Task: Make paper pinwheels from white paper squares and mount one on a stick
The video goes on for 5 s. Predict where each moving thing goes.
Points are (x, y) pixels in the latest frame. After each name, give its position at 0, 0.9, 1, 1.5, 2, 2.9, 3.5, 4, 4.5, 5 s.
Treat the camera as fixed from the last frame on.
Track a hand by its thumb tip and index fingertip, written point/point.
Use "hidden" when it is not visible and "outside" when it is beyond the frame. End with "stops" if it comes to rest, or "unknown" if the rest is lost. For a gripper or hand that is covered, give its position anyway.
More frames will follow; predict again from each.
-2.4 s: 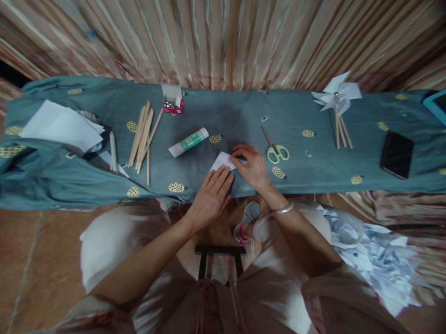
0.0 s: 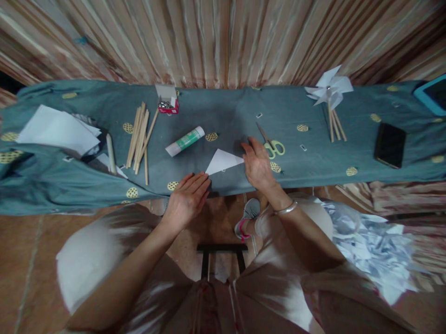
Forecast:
left hand: (207, 192)/(213, 182) (206, 186)/(208, 182) (206, 184)/(207, 180) (212, 172)/(197, 149) (208, 171)/(200, 145) (205, 173)/(213, 168) (210, 177)/(211, 179) (211, 175)/(213, 163) (211, 179)/(214, 180) (222, 191)/(230, 174)
right hand: (245, 155)/(241, 144) (229, 159)/(224, 155) (230, 159)/(224, 158) (233, 162)/(226, 161) (233, 170)/(224, 167) (234, 173)/(222, 171) (235, 174)/(231, 176) (235, 170)/(233, 171) (235, 174)/(232, 177) (234, 170)/(234, 173)

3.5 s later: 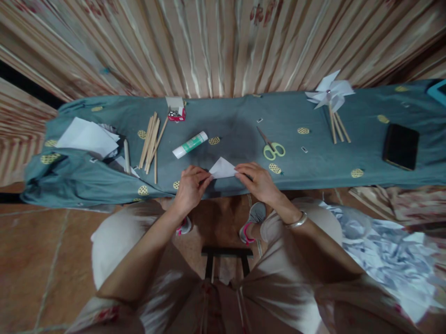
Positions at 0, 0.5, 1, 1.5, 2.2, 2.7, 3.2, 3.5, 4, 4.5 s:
left hand: (212, 177)/(213, 179) (213, 175)/(215, 164) (213, 179)/(216, 180) (224, 191)/(231, 175) stops

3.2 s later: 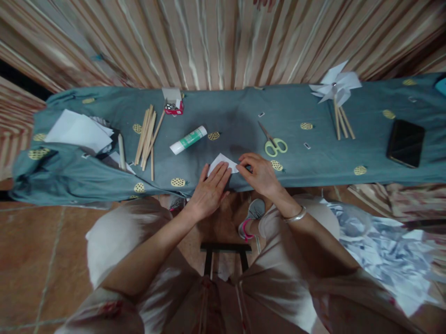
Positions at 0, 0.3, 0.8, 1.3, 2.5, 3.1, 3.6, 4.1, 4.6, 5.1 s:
white paper square: (222, 165) (222, 165) (222, 165) (222, 165) (223, 165) (222, 167) (221, 167) (220, 166) (222, 155) (222, 158)
left hand: (226, 190)/(232, 170) (226, 190)/(232, 170) (226, 191)/(232, 171) (225, 191)/(231, 171) (218, 192)/(223, 172) (207, 194)/(212, 174) (203, 197)/(204, 176) (205, 194)/(202, 172) (211, 188)/(204, 165) (218, 186)/(219, 168)
right hand: (238, 166)/(239, 171) (238, 166)/(239, 171) (235, 168)/(239, 171) (232, 168)/(238, 169) (235, 170)/(237, 169) (241, 168)/(238, 168) (245, 168)/(238, 168) (236, 169)/(234, 164) (239, 164)/(234, 164) (228, 163)/(231, 159)

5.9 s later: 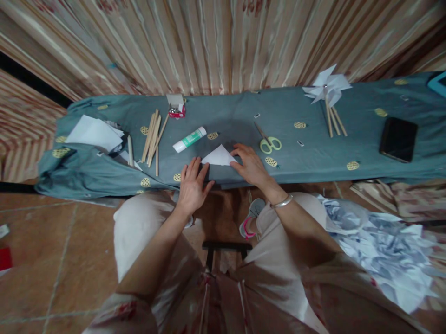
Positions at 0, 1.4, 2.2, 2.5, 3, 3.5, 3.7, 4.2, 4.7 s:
white paper square: (220, 157) (211, 153) (212, 139) (215, 140) (217, 139) (222, 142) (221, 136) (217, 135) (211, 131)
left hand: (211, 180)/(208, 165) (198, 164)/(194, 154) (213, 144)/(210, 153) (218, 142)/(213, 150) (212, 140)/(209, 147) (218, 140)/(216, 141) (216, 135)/(214, 137) (213, 131)/(212, 136) (209, 127)/(207, 133)
right hand: (232, 163)/(229, 157) (228, 158)/(221, 157) (226, 145)/(222, 144) (231, 146)/(224, 140) (260, 141)/(260, 134) (229, 138)/(233, 138) (225, 133)/(233, 139) (238, 123)/(237, 136) (267, 147)/(267, 140)

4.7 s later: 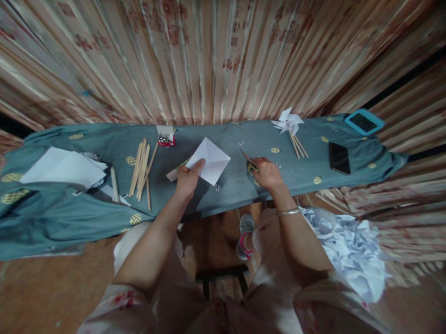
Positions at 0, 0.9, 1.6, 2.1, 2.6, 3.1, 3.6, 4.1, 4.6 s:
white paper square: (208, 161) (201, 153) (192, 148) (196, 150) (197, 150) (197, 150) (197, 151) (197, 151) (200, 153)
green-handled scissors: (252, 163) (232, 165) (219, 182) stops
left hand: (208, 159)/(203, 163) (199, 152)/(196, 156) (189, 146)/(188, 154) (192, 147)/(193, 156) (193, 148)/(194, 157) (192, 148)/(194, 157) (192, 149)/(194, 156) (191, 150)/(195, 155) (195, 151)/(197, 158)
right hand: (255, 171)/(253, 164) (232, 173)/(230, 168) (218, 185)/(211, 187) (218, 187)/(212, 186) stops

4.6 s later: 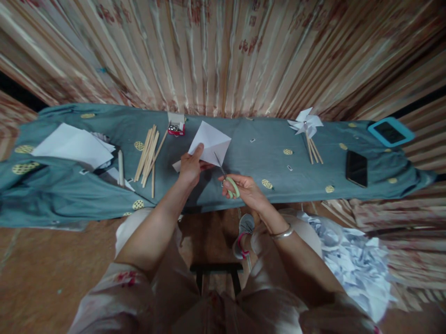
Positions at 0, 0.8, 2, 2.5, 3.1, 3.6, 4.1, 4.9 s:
white paper square: (210, 145) (212, 147) (213, 148) (214, 148) (215, 148) (215, 148) (212, 149) (199, 144)
left hand: (205, 142)/(205, 150) (207, 143)/(207, 152) (207, 145)/(209, 153) (210, 145)/(209, 153) (211, 144)/(210, 153) (212, 147)/(209, 153) (212, 149)/(207, 152) (197, 143)/(194, 146)

